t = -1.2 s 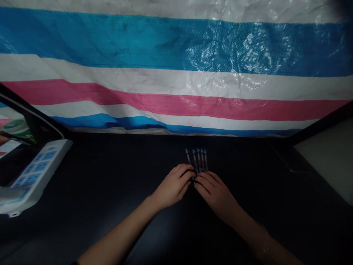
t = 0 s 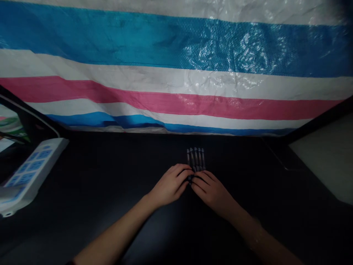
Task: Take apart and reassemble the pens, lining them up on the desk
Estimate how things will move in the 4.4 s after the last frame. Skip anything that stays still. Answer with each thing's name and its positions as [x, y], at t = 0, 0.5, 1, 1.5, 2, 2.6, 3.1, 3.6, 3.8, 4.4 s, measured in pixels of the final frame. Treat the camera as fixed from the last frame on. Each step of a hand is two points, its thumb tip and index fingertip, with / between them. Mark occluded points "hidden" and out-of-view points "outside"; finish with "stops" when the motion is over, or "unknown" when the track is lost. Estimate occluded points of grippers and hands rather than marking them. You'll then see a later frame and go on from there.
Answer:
clear retractable pen: [194, 166] [198, 169] [199, 182] [185, 180] [188, 183] [187, 183] [187, 184] [187, 185] [187, 184] [181, 181]
left hand: [187, 182]/[195, 175] [186, 178]/[192, 167] [187, 167]/[189, 180] [180, 163]/[184, 166] [187, 169]/[188, 174] [188, 169]/[189, 173] [187, 168]/[188, 171] [187, 168]/[187, 171] [185, 167]/[186, 170] [173, 155]/[175, 159]
right hand: [195, 186]/[191, 186] [207, 186]/[197, 188] [218, 205]/[215, 211] [197, 196]/[187, 188] [188, 204]/[196, 209] [191, 199]/[191, 204] [191, 200]/[191, 201] [190, 201]/[190, 204] [190, 201]/[191, 201] [190, 213]/[190, 210]

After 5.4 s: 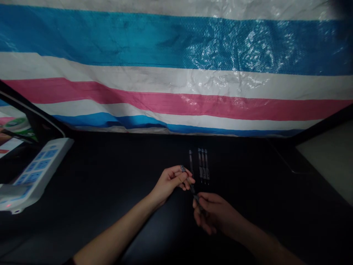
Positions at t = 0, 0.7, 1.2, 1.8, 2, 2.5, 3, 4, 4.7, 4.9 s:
clear retractable pen: [192, 189] [192, 187] [191, 183] [190, 184] [191, 185] [191, 181] [187, 181] [187, 183] [185, 179] [184, 173]
left hand: [189, 173]/[191, 176] [190, 175]/[192, 178] [189, 173]/[190, 175] [187, 171]/[187, 173] [188, 172]/[188, 173] [192, 176]/[193, 164] [189, 172]/[183, 154] [190, 174]/[183, 156] [188, 172]/[181, 154] [186, 169]/[180, 152]
right hand: [196, 196]/[194, 207] [196, 200]/[199, 203] [198, 193]/[201, 204] [196, 196]/[194, 208] [195, 198]/[198, 212] [197, 191]/[194, 203] [198, 192]/[193, 198] stops

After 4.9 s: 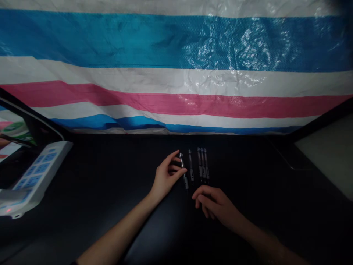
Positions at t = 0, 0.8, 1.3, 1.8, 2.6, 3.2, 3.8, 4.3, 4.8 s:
clear retractable pen: [184, 173] [189, 165] stops
clear retractable pen: [200, 165] [200, 165] [199, 164] [204, 171] [199, 179] [189, 184] stops
left hand: [186, 169]/[179, 152] [195, 185]/[197, 174] [194, 185]/[198, 176] [194, 186]/[198, 173] [182, 164]/[185, 168] [182, 165]/[186, 172] [186, 167]/[188, 177] [184, 167]/[187, 175] [184, 166]/[187, 175]
right hand: [197, 197]/[193, 200] [205, 183]/[196, 178] [202, 184]/[196, 183] [214, 187]/[210, 189] [223, 186]/[224, 191] [195, 197]/[189, 215] [192, 205]/[191, 212] [195, 200]/[196, 204] [195, 203]/[196, 205]

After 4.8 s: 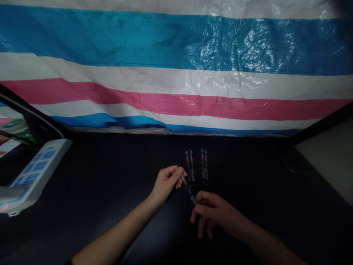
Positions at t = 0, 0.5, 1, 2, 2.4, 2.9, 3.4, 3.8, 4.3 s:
left hand: [183, 167]/[186, 176] [183, 167]/[186, 176] [183, 167]/[186, 177] [174, 161]/[177, 170] [184, 170]/[184, 178] [183, 167]/[184, 175] [182, 166]/[184, 174] stops
right hand: [194, 205]/[195, 207] [195, 202]/[193, 210] [192, 219]/[198, 215] [190, 232]/[198, 222] [191, 219]/[199, 213] [197, 194]/[192, 206] [194, 200]/[199, 207] [195, 198]/[196, 207] [194, 202]/[200, 212]

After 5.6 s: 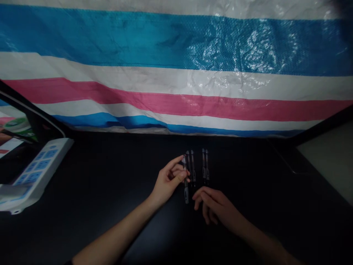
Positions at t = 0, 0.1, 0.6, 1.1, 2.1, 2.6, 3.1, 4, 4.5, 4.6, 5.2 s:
clear retractable pen: [185, 183] [186, 185] [186, 184] [185, 182] [183, 180] [181, 175] [184, 169] [190, 166] [186, 167] stops
left hand: [188, 172]/[186, 156] [188, 174]/[183, 153] [187, 171]/[183, 157] [186, 169]/[180, 157] [185, 168]/[180, 155] [183, 167]/[177, 150] [182, 168]/[181, 157] [190, 192]/[198, 176] [195, 186]/[200, 179] [195, 186]/[199, 178] [193, 183]/[199, 174]
right hand: [198, 191]/[193, 201] [199, 191]/[194, 200] [198, 193]/[195, 202] [198, 194]/[194, 202] [198, 195]/[195, 202] [197, 195]/[194, 202] [198, 196]/[196, 200] [208, 186]/[198, 181] [204, 185]/[197, 184] [204, 185]/[198, 185] [209, 187]/[201, 190]

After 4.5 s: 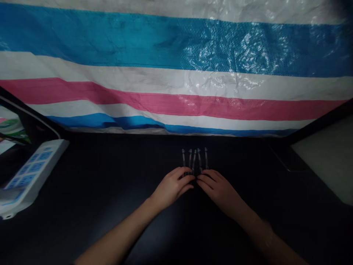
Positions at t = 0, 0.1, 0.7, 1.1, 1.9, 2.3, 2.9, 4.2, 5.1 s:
clear retractable pen: [201, 166] [200, 166] [204, 170] [214, 171] [184, 187] [182, 188] [183, 185] [181, 190] [181, 189]
left hand: [193, 185]/[198, 178] [193, 185]/[197, 178] [191, 183]/[197, 173] [180, 166]/[180, 163] [166, 163]/[179, 172] [174, 179]/[182, 173] [175, 174]/[183, 169] [169, 169]/[175, 179] [169, 169]/[175, 178]
right hand: [202, 184]/[196, 183] [202, 184]/[196, 184] [207, 185]/[200, 188] [234, 180]/[241, 184] [193, 204]/[186, 216] [192, 205]/[185, 218] [193, 201]/[186, 212] [190, 206]/[190, 212] [192, 201]/[195, 208]

